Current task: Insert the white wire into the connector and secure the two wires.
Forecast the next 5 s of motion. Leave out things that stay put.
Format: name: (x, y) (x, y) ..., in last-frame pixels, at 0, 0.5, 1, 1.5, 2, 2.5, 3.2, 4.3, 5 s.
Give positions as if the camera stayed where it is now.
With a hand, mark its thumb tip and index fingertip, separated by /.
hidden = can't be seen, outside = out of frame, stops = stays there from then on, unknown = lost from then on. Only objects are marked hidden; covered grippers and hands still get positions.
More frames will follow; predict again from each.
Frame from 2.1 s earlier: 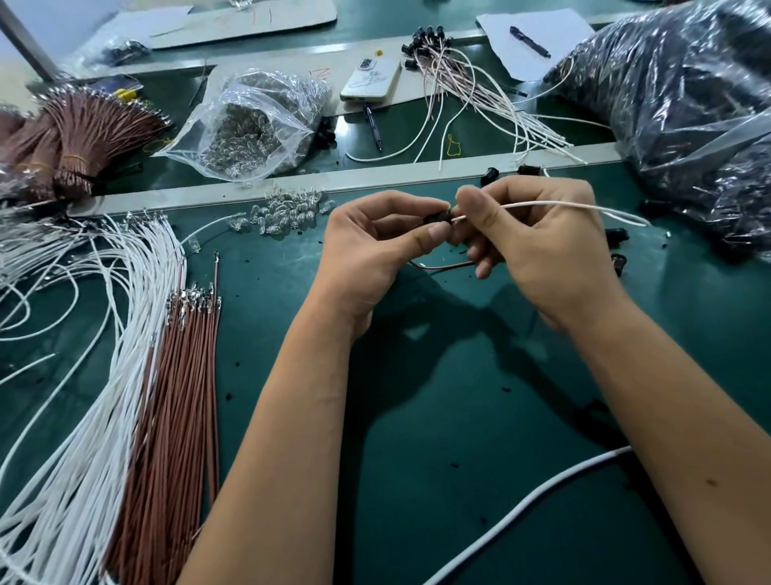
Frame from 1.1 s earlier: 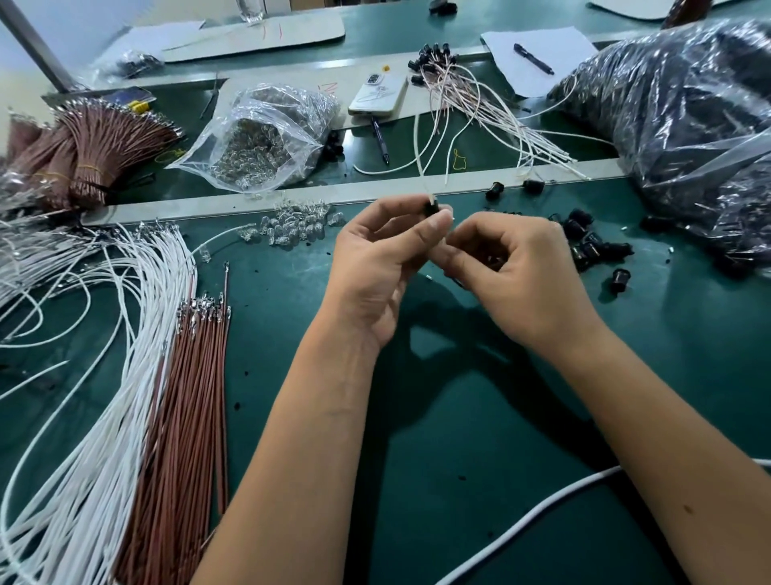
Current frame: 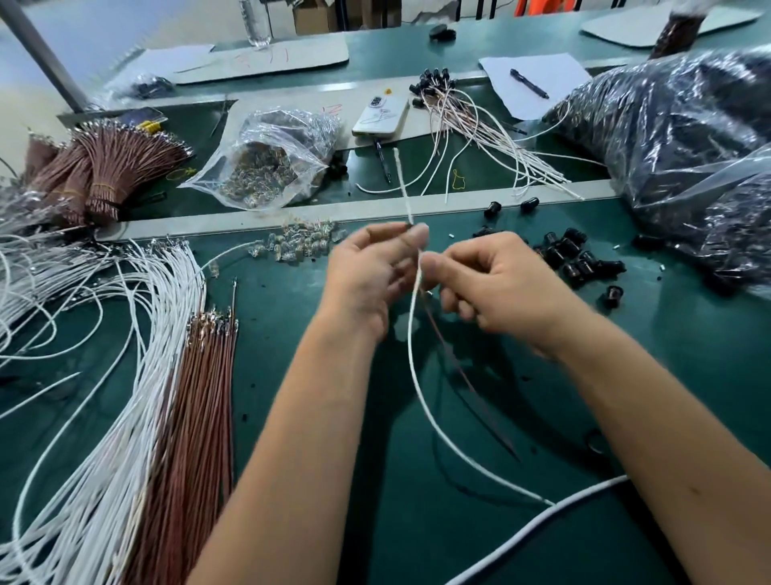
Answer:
black connector: (410, 229) (423, 237) (423, 233) (437, 233) (448, 241) (456, 244) (450, 238) (443, 231) (448, 230)
white wire: (417, 386) (439, 394) (453, 451) (457, 471) (457, 466) (451, 467) (483, 456) (518, 420) (521, 423)
brown wire: (455, 362) (469, 376) (456, 373) (464, 361) (477, 343) (472, 354) (482, 333) hidden hidden
left hand: (423, 232)/(409, 230) (439, 248)/(420, 236) (442, 255)/(419, 231) (453, 264)/(424, 226) (464, 270)/(434, 231) (469, 276)/(445, 237) (463, 271)/(439, 232) (465, 262)/(426, 223) (468, 262)/(432, 217)
right hand: (422, 255)/(436, 295) (423, 280)/(436, 299) (426, 279)/(430, 291) (428, 284)/(436, 287) (441, 256)/(447, 265) (444, 260)/(455, 269) (464, 249)/(453, 271) (460, 234)/(448, 245) (452, 233)/(450, 241)

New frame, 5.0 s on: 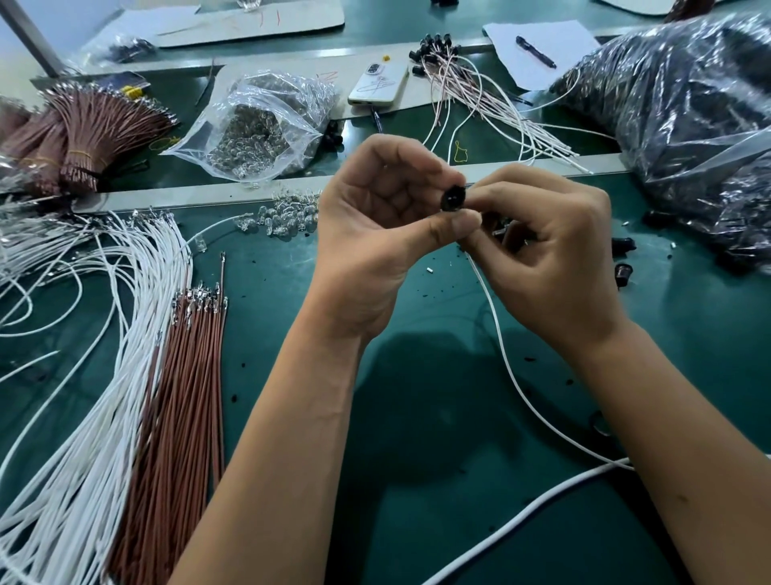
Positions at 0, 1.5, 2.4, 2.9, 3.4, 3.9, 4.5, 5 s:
black connector: (453, 198) (446, 215) (385, 197) (275, 192) (348, 202) (415, 218) (422, 230) (433, 237)
white wire: (528, 404) (525, 405) (523, 392) (447, 373) (461, 396) (434, 453) (418, 467) (414, 480)
brown wire: hidden hidden hidden hidden (418, 301) (409, 315) (404, 334) (382, 349)
small clear bulb: hidden hidden hidden hidden (385, 182) (431, 209) (435, 225) (446, 233)
left hand: (474, 234)/(437, 183) (463, 246)/(442, 217) (401, 208)/(387, 202) (283, 185)/(279, 197) (365, 211)/(351, 202) (425, 238)/(416, 216) (428, 248)/(420, 227) (431, 255)/(430, 233)
right hand: (457, 202)/(454, 212) (454, 222)/(464, 244) (393, 245)/(405, 259) (313, 211)/(321, 203) (387, 175)/(385, 186) (443, 210)/(440, 204) (446, 222)/(445, 227) (454, 237)/(450, 236)

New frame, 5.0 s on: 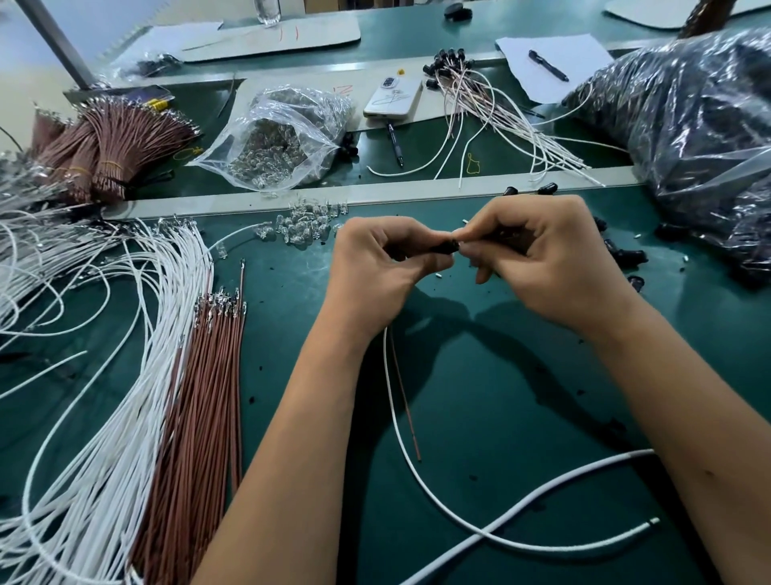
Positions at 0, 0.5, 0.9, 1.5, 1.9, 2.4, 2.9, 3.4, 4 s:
black connector: (446, 247) (449, 237) (454, 248) (450, 249) (455, 240) (459, 236) (456, 222) (457, 185) (466, 23)
white wire: (424, 486) (430, 495) (426, 499) (428, 499) (429, 500) (432, 487) (440, 493) (460, 472) (558, 118)
brown wire: (394, 356) (391, 361) (390, 371) (381, 372) (384, 373) (391, 366) (401, 366) (423, 343) (497, 92)
small clear bulb: (459, 244) (461, 232) (466, 243) (461, 244) (466, 234) (470, 230) (464, 216) (461, 177) hidden
left hand: (443, 265)/(443, 243) (447, 254)/(442, 237) (453, 264)/(451, 246) (456, 268)/(444, 256) (463, 258)/(454, 242) (459, 257)/(454, 239) (459, 243)/(452, 227) (460, 205)/(448, 199) (474, 107)/(473, 119)
right hand: (466, 248)/(463, 247) (466, 232)/(463, 235) (469, 241)/(472, 249) (465, 247)/(467, 252) (470, 235)/(471, 244) (472, 233)/(476, 237) (473, 218)/(462, 222) (480, 201)/(468, 181) (499, 58)/(487, 65)

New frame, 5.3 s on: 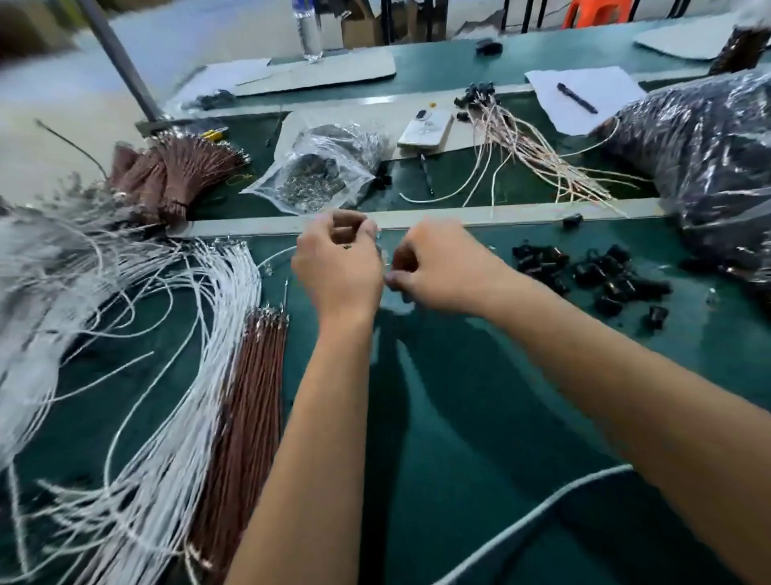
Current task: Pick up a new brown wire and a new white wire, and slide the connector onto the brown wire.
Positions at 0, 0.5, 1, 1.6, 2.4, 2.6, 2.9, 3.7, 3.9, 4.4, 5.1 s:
black connector: hidden hidden hidden (448, 270) (463, 258) (466, 255) (470, 249) (482, 249) (493, 255) (477, 242) (391, 221)
brown wire: hidden hidden (305, 398) (488, 214) (523, 236) (574, 228) (597, 226) (606, 225) (601, 232) (485, 269) (441, 310)
left hand: (369, 222)/(368, 223) (186, 232)/(184, 234) (230, 197)/(228, 204) (448, 256)/(444, 258) (473, 257)/(469, 253) (463, 252)/(456, 243) (472, 264)/(467, 247) (482, 265)/(474, 250) (496, 267)/(475, 245) (488, 259)/(479, 248) (402, 221)/(410, 221)
right hand: (393, 274)/(404, 284) (269, 337)/(276, 341) (275, 304)/(279, 304) (500, 184)/(499, 201) (480, 259)/(487, 265) (526, 233)/(529, 238) (539, 231)/(555, 228) (532, 236)/(548, 232) (513, 243)/(531, 244) (495, 248)/(503, 249) (466, 359)/(479, 374)

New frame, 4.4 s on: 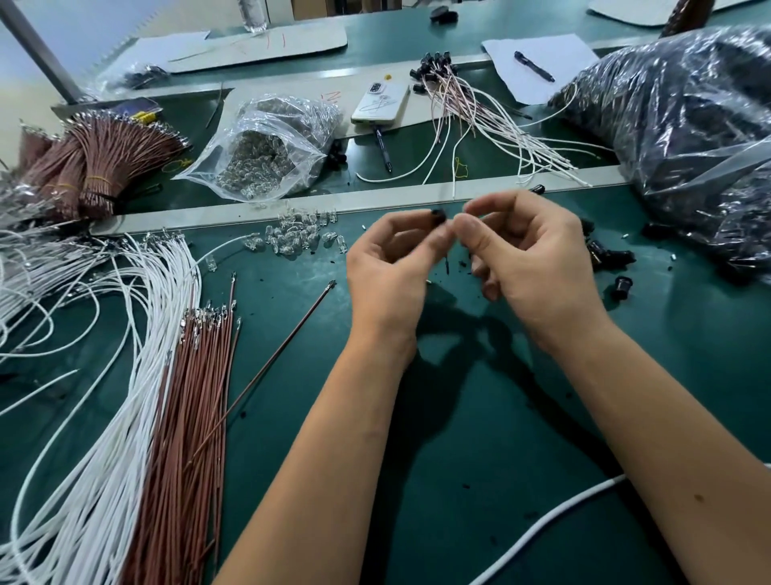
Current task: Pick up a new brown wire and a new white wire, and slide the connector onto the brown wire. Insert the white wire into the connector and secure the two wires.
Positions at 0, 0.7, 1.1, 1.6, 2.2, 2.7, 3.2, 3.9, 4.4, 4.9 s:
black connector: (438, 218) (342, 199) (436, 223) (442, 225) (453, 224) (286, 227) (115, 260) (303, 217) (425, 189) (420, 236)
brown wire: (448, 247) (403, 295) (475, 312) (471, 257) (507, 325) (370, 286) (354, 284) (323, 278) (403, 286) (374, 325)
white wire: hidden hidden hidden hidden hidden hidden hidden (388, 229) (448, 237) (491, 212)
left hand: (451, 236)/(441, 225) (355, 198)/(363, 199) (447, 228)/(444, 228) (458, 232)/(450, 229) (459, 236)/(455, 231) (295, 227)/(299, 229) (128, 258)/(126, 262) (401, 166)/(406, 172) (427, 201)/(443, 204) (421, 247)/(418, 244)
right hand: (458, 223)/(467, 224) (432, 347)/(448, 362) (452, 238)/(450, 236) (466, 227)/(466, 237) (469, 232)/(467, 245) (387, 213)/(413, 241) (227, 223)/(218, 244) (436, 126)/(447, 124) (472, 294)/(465, 329) (496, 228)/(468, 270)

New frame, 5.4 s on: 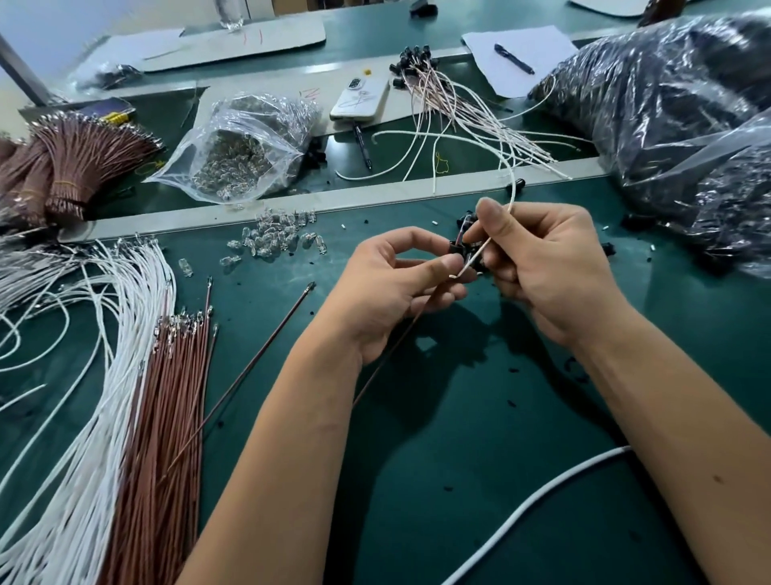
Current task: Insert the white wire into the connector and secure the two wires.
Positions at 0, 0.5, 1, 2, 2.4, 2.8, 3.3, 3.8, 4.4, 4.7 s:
black connector: (458, 252) (449, 253) (434, 226) (448, 247) (439, 231) (426, 229) (441, 243) (450, 254) stops
brown wire: (410, 326) (399, 327) (392, 324) (388, 334) (393, 321) (388, 315) (385, 336) stops
white wire: (511, 175) (538, 155) (556, 158) (512, 160) (515, 165) (542, 163) (546, 169) (529, 172) (533, 181) (532, 183)
left hand: (456, 261)/(451, 255) (448, 273)/(438, 260) (437, 243)/(434, 230) (440, 262)/(452, 259) (437, 248)/(445, 246) (422, 233)/(444, 243) (430, 249)/(457, 261) (439, 258)/(460, 271) (439, 257)/(454, 268) (440, 257)/(453, 268)
right hand: (485, 200)/(472, 241) (466, 225)/(474, 234) (486, 210)/(475, 225) (480, 215)/(470, 237) (483, 212)/(474, 226) (499, 191)/(490, 215) (501, 186)/(493, 214) (481, 204)/(482, 232) (474, 214)/(486, 241) (474, 213)/(486, 243)

